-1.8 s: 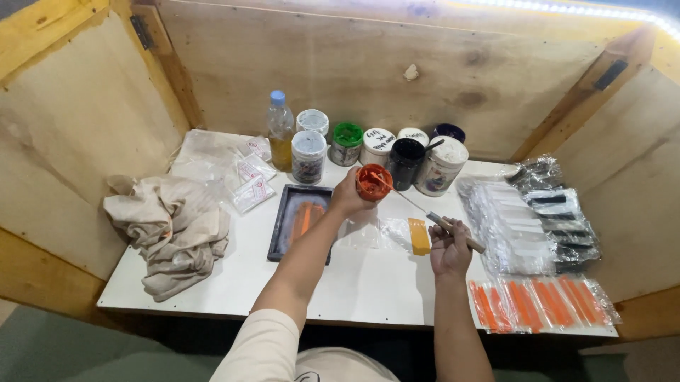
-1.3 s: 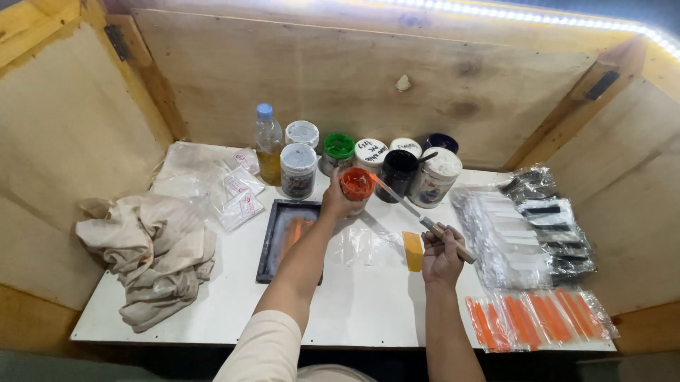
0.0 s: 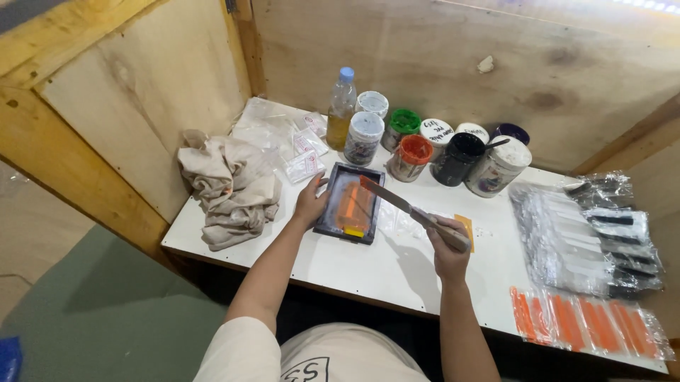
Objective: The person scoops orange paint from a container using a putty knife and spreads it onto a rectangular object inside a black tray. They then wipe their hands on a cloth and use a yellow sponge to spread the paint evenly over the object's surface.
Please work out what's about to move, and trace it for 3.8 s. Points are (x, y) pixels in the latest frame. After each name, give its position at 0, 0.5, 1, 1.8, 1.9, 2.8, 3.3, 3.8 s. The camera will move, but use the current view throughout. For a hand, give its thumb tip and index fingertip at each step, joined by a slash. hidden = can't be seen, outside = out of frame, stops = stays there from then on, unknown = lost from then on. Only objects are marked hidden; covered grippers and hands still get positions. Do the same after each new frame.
putty knife with wooden handle: (414, 212) (398, 217) (392, 223) (395, 224) (394, 225) (378, 240) stops
left hand: (329, 194)/(324, 173) (323, 206)/(318, 183) (320, 213)/(318, 189) stops
right hand: (429, 228)/(440, 221) (411, 231)/(419, 223) (405, 240)/(411, 233) (407, 239)/(413, 233) (405, 240)/(411, 234) (379, 259)/(374, 255) (384, 261)/(376, 256) (380, 263)/(373, 260)

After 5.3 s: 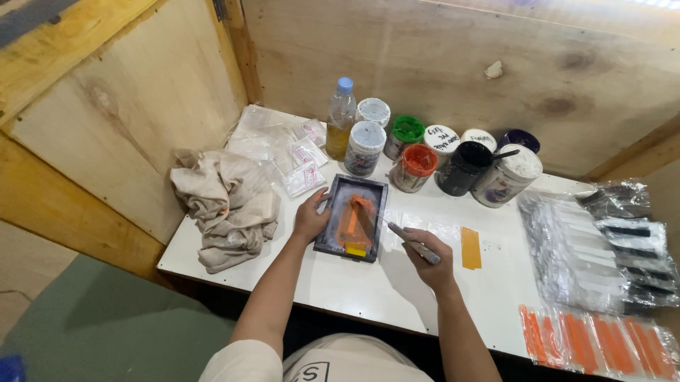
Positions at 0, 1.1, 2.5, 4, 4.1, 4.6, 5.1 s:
putty knife with wooden handle: (395, 228) (402, 227) (472, 185) (446, 184) (442, 180) (437, 169) (437, 168)
right hand: (404, 242)/(405, 236) (408, 238)/(414, 233) (484, 189)/(492, 196) (473, 202)/(470, 205) (467, 197)/(464, 201) (462, 178)/(460, 186) (460, 178)/(461, 185)

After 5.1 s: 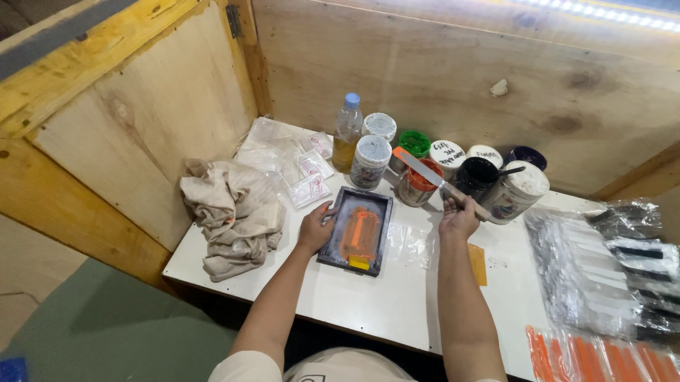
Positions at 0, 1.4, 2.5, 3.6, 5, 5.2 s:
beige cloth: (233, 215) (251, 202) (249, 211) (265, 208) (265, 213) (264, 213)
left hand: (332, 222)/(333, 202) (276, 234)/(269, 205) (293, 263)/(269, 209) (309, 264)/(289, 220) (304, 253)/(287, 218) (297, 245)/(281, 213)
right hand: (466, 195)/(467, 201) (292, 222)/(291, 199) (270, 223)/(275, 210) (282, 227)/(286, 220) (282, 224)/(286, 218) (279, 231)/(281, 225)

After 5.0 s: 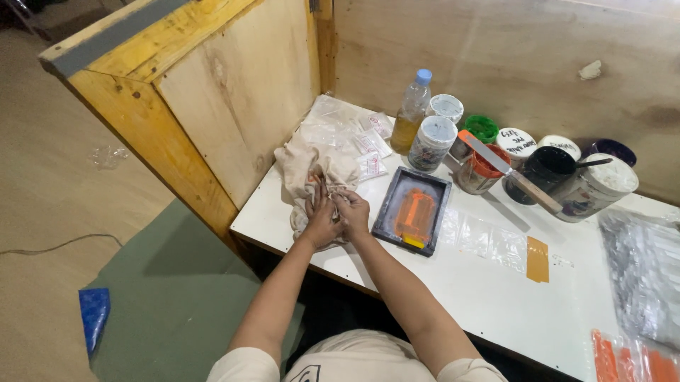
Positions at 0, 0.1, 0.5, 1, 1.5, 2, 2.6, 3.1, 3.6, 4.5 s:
left hand: (353, 223)/(338, 189) (348, 214)/(333, 184) (326, 204)/(331, 182) (328, 197)/(328, 179) (335, 205)/(340, 192) (339, 215)/(330, 182) (328, 191)/(329, 182) (326, 191)/(322, 193) (318, 189)/(316, 185) (330, 192)/(324, 197)
right hand: (333, 194)/(337, 189) (330, 200)/(332, 195) (332, 208)/(331, 202) (331, 201)/(337, 192) (328, 200)/(335, 199) (333, 197)/(335, 190) (327, 203)/(326, 187) (327, 206)/(328, 185) (324, 206)/(322, 188) (326, 205)/(327, 201)

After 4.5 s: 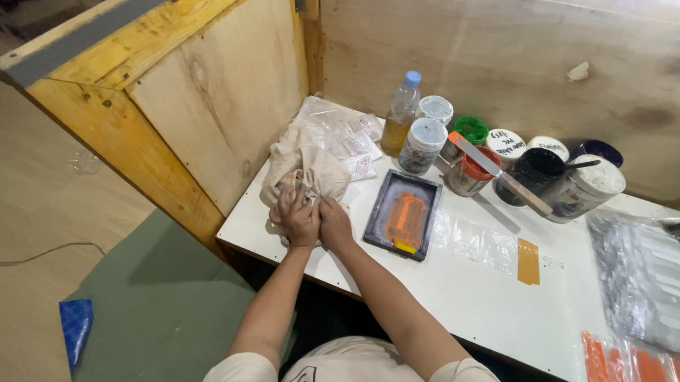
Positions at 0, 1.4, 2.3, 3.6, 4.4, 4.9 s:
left hand: (320, 196)/(314, 202) (326, 212)/(321, 182) (340, 222)/(332, 189) (329, 203)/(325, 193) (318, 196)/(320, 197) (324, 196)/(321, 195)
right hand: (316, 210)/(317, 205) (320, 208)/(322, 209) (324, 207)/(328, 206) (324, 201)/(330, 206) (323, 208)/(323, 207) (329, 214)/(332, 213)

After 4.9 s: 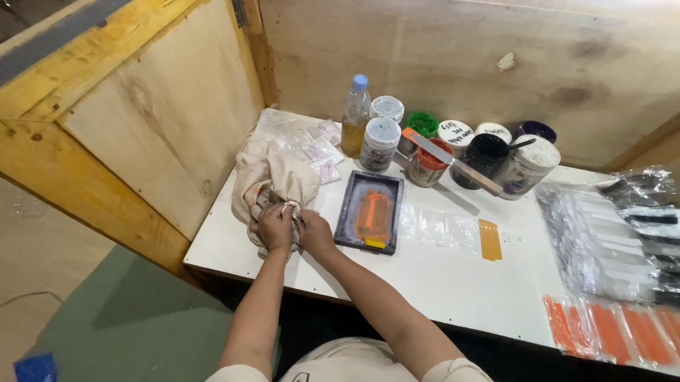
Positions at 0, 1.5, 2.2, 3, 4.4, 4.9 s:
left hand: (291, 206)/(288, 205) (351, 197)/(352, 198) (338, 196)/(339, 196) (336, 199)/(332, 193) (333, 203)/(332, 203) (327, 198)/(326, 195)
right hand: (298, 222)/(300, 221) (426, 201)/(427, 207) (418, 211)/(412, 207) (419, 216)/(411, 215) (422, 214)/(417, 212) (430, 212)/(427, 209)

